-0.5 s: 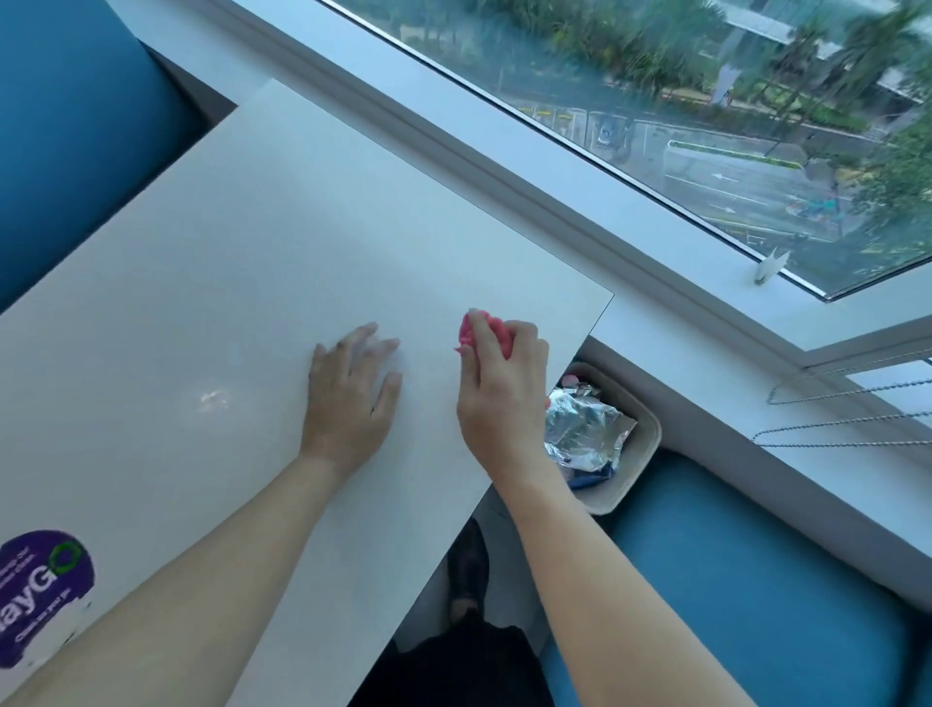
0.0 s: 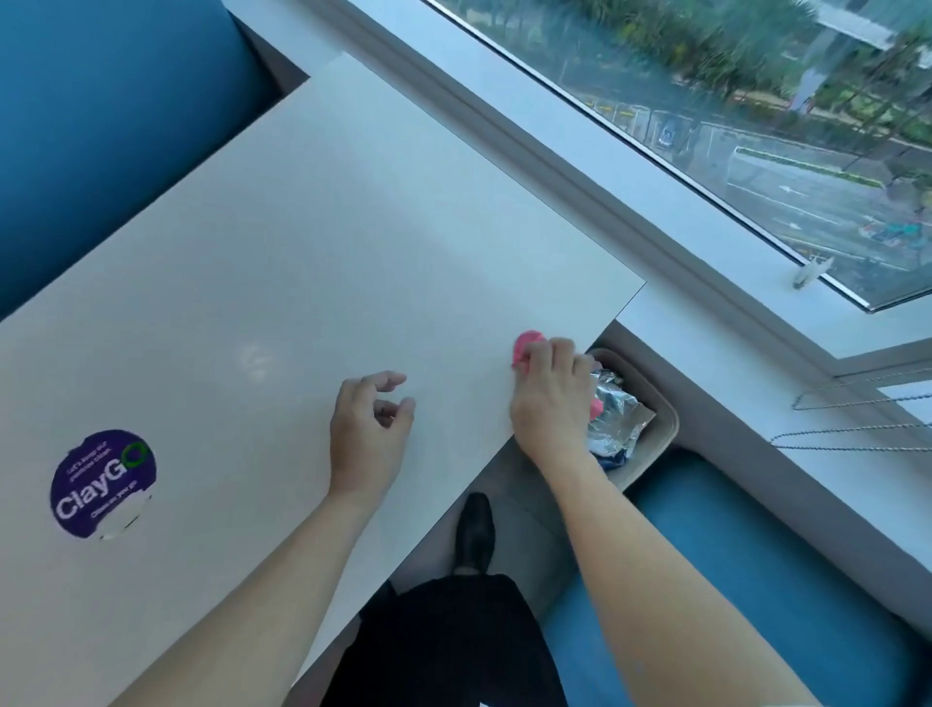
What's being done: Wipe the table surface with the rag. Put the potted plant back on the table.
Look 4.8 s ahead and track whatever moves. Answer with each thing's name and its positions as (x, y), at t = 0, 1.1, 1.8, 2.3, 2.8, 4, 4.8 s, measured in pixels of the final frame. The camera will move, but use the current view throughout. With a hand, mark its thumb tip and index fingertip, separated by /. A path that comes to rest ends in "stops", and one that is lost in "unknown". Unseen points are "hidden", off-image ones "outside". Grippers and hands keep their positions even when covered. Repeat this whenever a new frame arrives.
pink rag: (534, 354) outside outside outside outside outside outside
left hand: (404, 402)/(404, 384) outside outside outside outside outside outside
right hand: (532, 367)/(537, 365) outside outside outside outside outside outside

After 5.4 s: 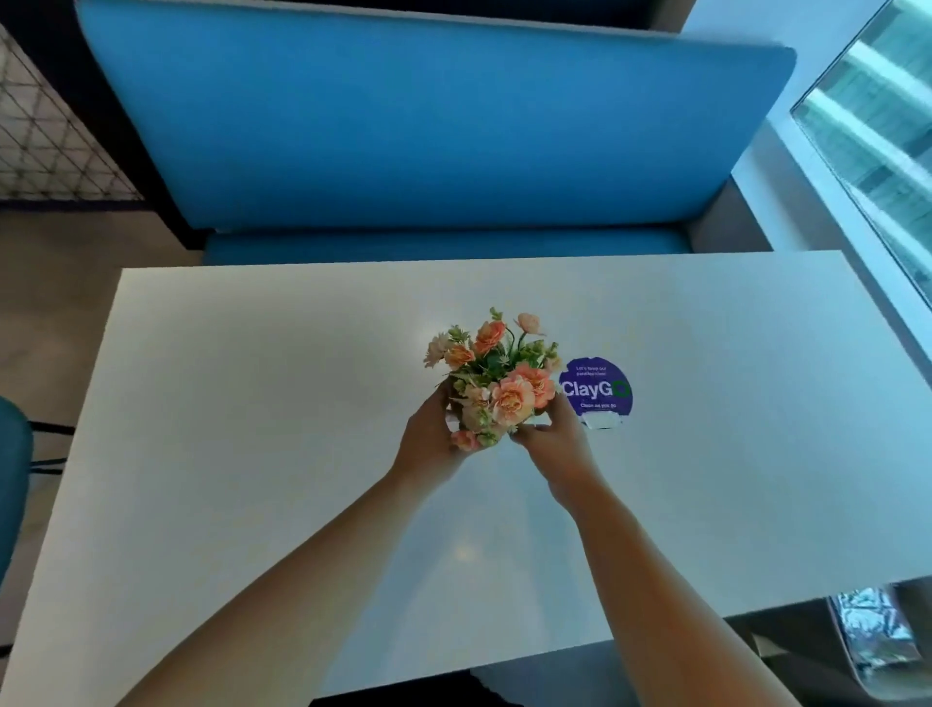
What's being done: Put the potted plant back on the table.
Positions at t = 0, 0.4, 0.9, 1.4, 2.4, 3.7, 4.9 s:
peach flowers in white pot: (495, 380) (542, 377) (517, 388) (517, 388) (517, 388) (517, 388) (559, 372)
round green plant in wire pot: outside outside outside outside outside (624, 373) (631, 379)
left hand: (496, 440)/(475, 389) (532, 433)/(508, 378) (341, 437)/(310, 385) outside outside (580, 461)/(535, 289) (553, 371)/(537, 380)
right hand: (512, 434)/(521, 391) (537, 422)/(557, 374) (428, 463)/(425, 447) outside outside (586, 456)/(685, 312) (616, 419)/(653, 360)

